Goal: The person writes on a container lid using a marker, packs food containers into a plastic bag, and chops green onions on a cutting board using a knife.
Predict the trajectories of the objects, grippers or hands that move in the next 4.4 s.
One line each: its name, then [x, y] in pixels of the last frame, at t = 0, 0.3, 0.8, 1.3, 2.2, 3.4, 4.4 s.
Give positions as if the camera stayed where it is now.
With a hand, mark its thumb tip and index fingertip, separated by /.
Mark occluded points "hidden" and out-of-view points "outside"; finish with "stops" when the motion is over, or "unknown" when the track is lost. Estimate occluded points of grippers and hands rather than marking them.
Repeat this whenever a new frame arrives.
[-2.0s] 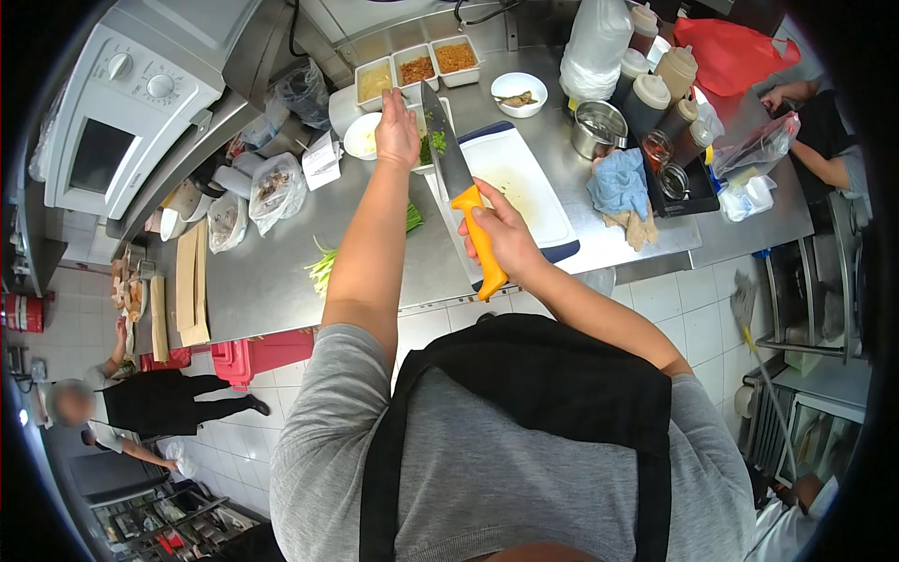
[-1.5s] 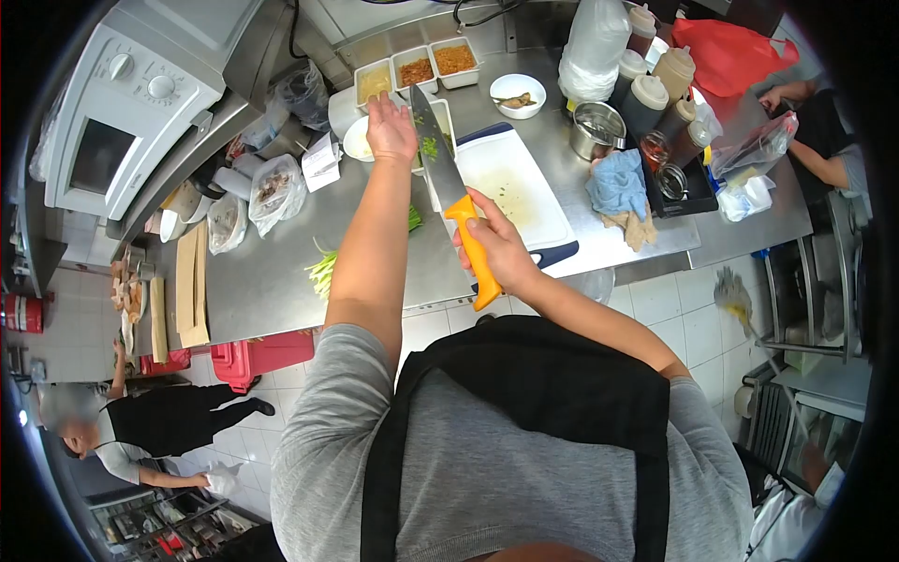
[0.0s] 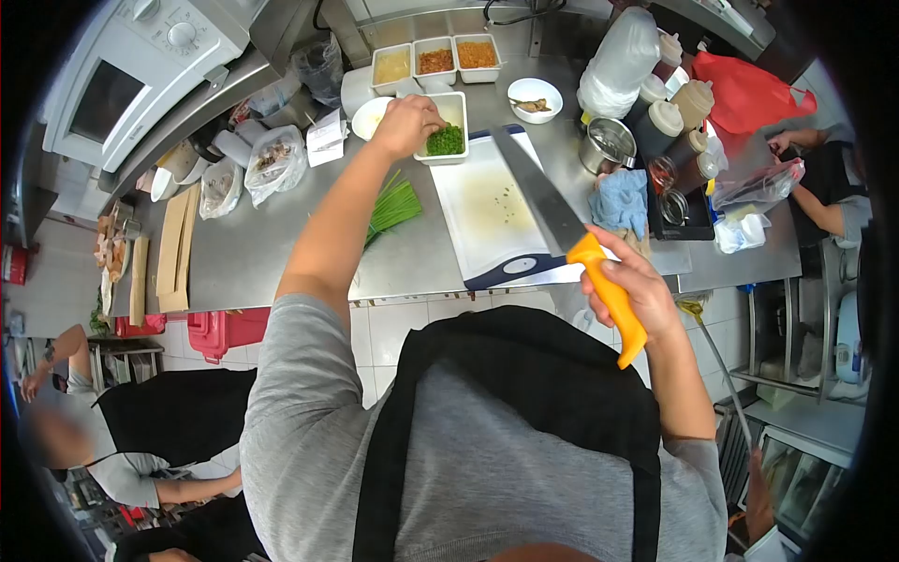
chef's knife with yellow handle: [565, 229] [577, 237] [573, 258] [575, 262] [563, 256] [600, 287] [575, 264]
left hand: [436, 129]/[443, 123] [428, 134]/[428, 130] [508, 215]/[496, 176] [486, 193]/[499, 179] [496, 219]/[545, 238] [526, 214]/[516, 198] [504, 203]/[500, 187]
right hand: [607, 264]/[586, 228] [605, 286]/[599, 249] [603, 293]/[593, 271] [604, 299]/[594, 276] [598, 285]/[580, 267] [633, 331]/[626, 305] [602, 305]/[596, 276]

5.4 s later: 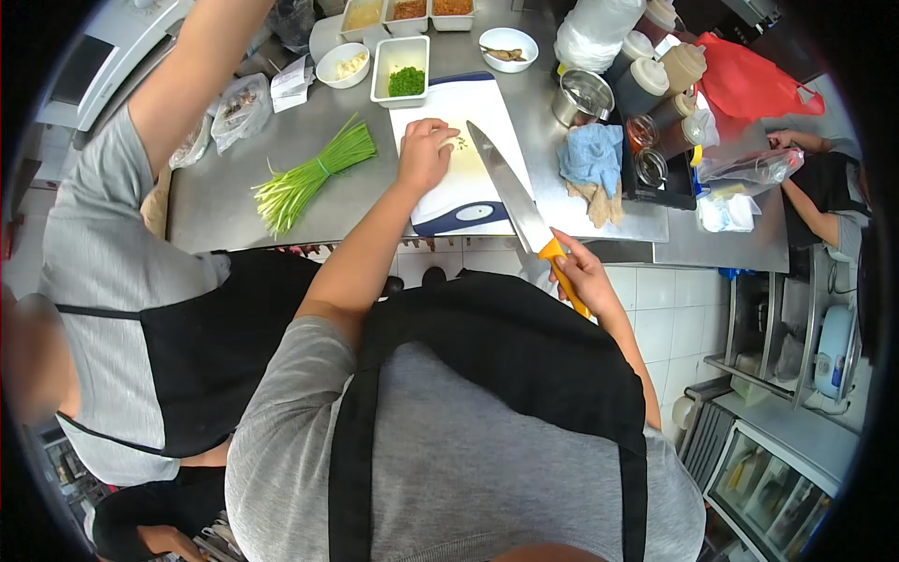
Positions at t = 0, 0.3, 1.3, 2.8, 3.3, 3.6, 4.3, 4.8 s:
chef's knife with yellow handle: [531, 222] [531, 221] [518, 224] [478, 155] [475, 142] [467, 141] [568, 204] [556, 207]
white rectangular container of chopped green onions: [402, 70] [402, 70] [402, 70] [402, 70] [402, 70] [402, 70] [425, 69] [441, 51]
left hand: [451, 147]/[455, 136] [446, 152]/[447, 145] [454, 150]/[452, 146] [399, 90]/[403, 67] [374, 76]/[383, 59] [388, 86]/[393, 71] [397, 94]/[405, 91] [389, 61]/[411, 45]
right hand: [558, 260]/[551, 232] [557, 259]/[549, 231] [549, 260]/[539, 234] [513, 188]/[504, 161] [507, 212]/[490, 161] [503, 209]/[483, 160] [566, 272]/[577, 224] [558, 277]/[567, 230]

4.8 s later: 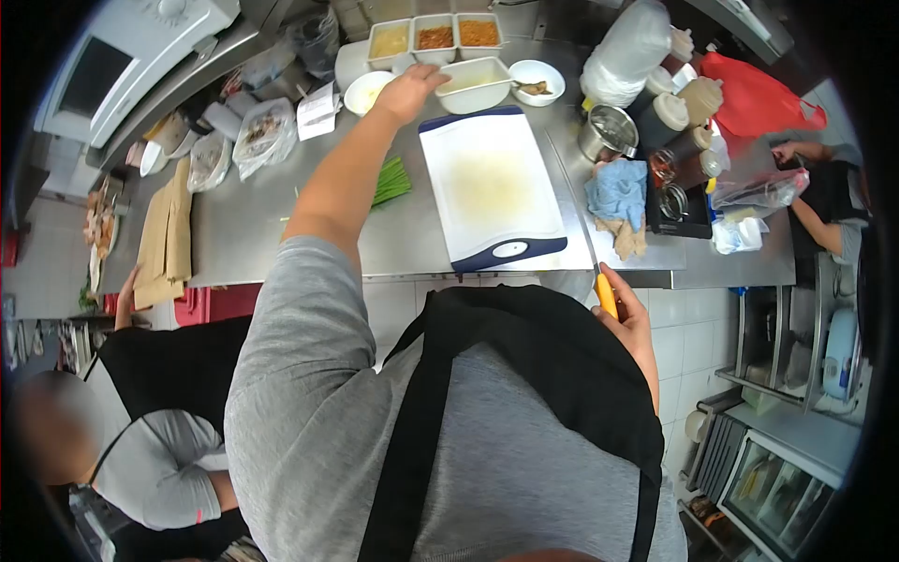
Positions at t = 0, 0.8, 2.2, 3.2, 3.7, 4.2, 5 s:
chef's knife with yellow handle: [591, 247] [553, 229] [533, 210] [522, 202] [522, 218] [523, 213] [525, 224]
bunch of green onions: hidden [331, 195] [433, 193] stops
left hand: [421, 92]/[444, 77] [358, 174]/[355, 163] [500, 164]/[499, 159] [498, 164]/[494, 161] stops
right hand: [593, 313]/[602, 269] [574, 296]/[573, 252] [548, 272]/[552, 220] [538, 260]/[539, 213] [540, 290]/[539, 241] [540, 280]/[540, 231] [546, 302]/[545, 249]

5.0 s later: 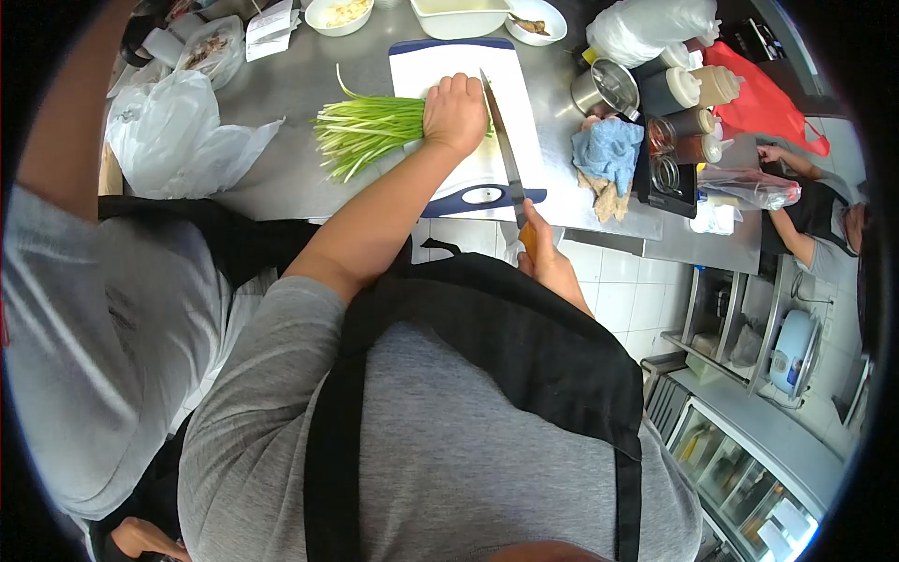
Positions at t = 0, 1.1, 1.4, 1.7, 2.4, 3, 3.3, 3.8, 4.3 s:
chef's knife with yellow handle: [511, 171] [504, 159] [509, 164] [508, 166] [508, 165] [501, 152] [508, 158] [498, 151] [505, 164]
right hand: [525, 262]/[531, 203] [512, 238]/[521, 184] [518, 251]/[528, 194] [518, 256]/[526, 198] [517, 256]/[526, 198] [506, 226]/[514, 175] [521, 245]/[529, 188] [505, 228]/[512, 175] [520, 250]/[526, 194]

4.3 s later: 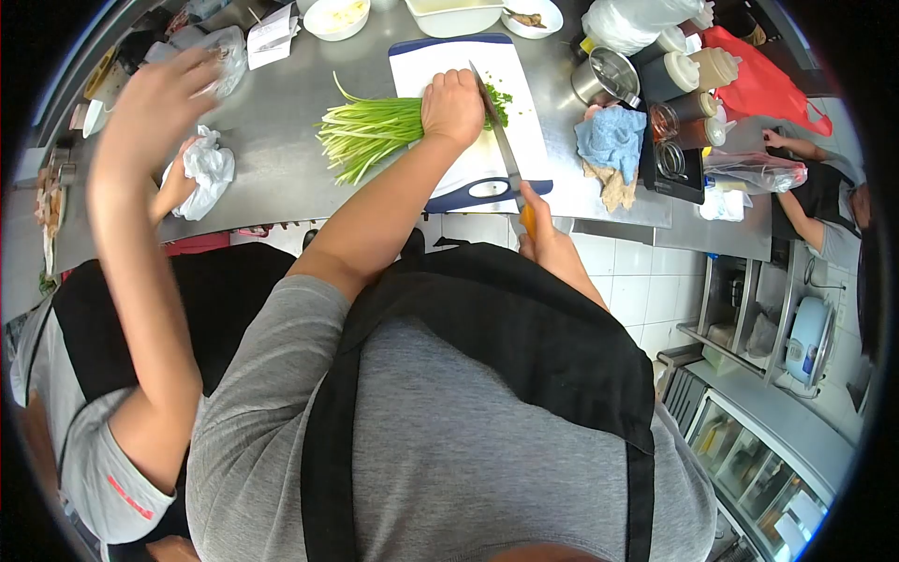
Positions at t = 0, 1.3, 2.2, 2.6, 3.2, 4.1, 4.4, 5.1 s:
chef's knife with yellow handle: [507, 156] [507, 147] [509, 144] [499, 144] [492, 136] [497, 145] [495, 136] [500, 149]
bunch of green onions: [396, 122] [447, 113] [377, 115] stops
left hand: [474, 89]/[466, 86] [425, 133]/[446, 91] [461, 74]/[444, 73] [460, 81]/[450, 77] [458, 82]/[455, 76] [458, 81]/[449, 77] stops
right hand: [527, 241]/[530, 184] [517, 219]/[517, 166] [522, 217]/[523, 164] [516, 222]/[518, 168] [513, 207]/[512, 156] [518, 226]/[517, 171] [513, 209]/[514, 154] [525, 241]/[522, 182]

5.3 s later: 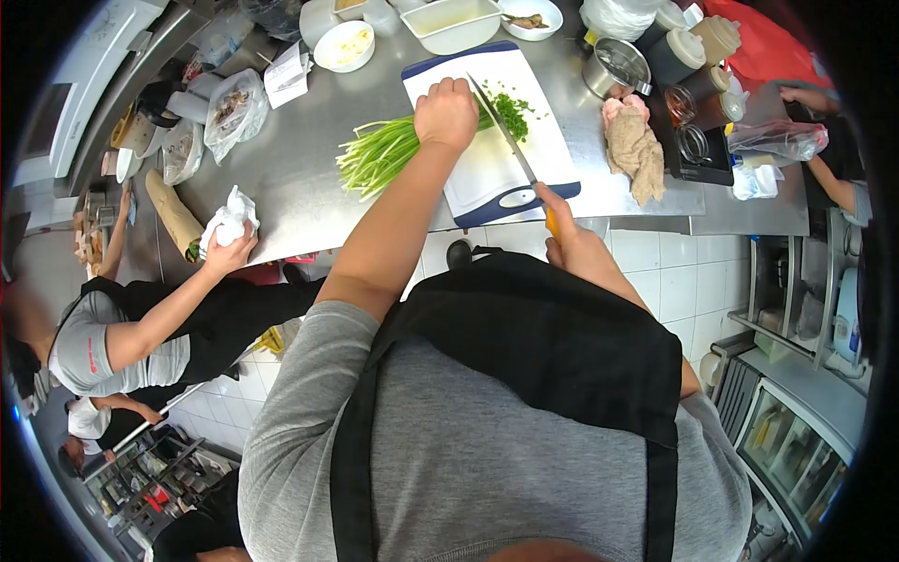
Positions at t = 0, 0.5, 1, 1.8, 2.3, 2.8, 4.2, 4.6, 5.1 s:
chef's knife with yellow handle: [520, 159] [512, 159] [512, 154] [501, 146] [509, 155] [497, 141] [504, 152] [506, 156] [494, 142]
right hand: [554, 248]/[546, 188] [541, 235]/[531, 182] [546, 239]/[538, 182] [531, 220]/[522, 167] [541, 235]/[533, 177] [523, 210]/[514, 157] [535, 226]/[527, 174] [537, 235]/[530, 179] [521, 208]/[513, 157]

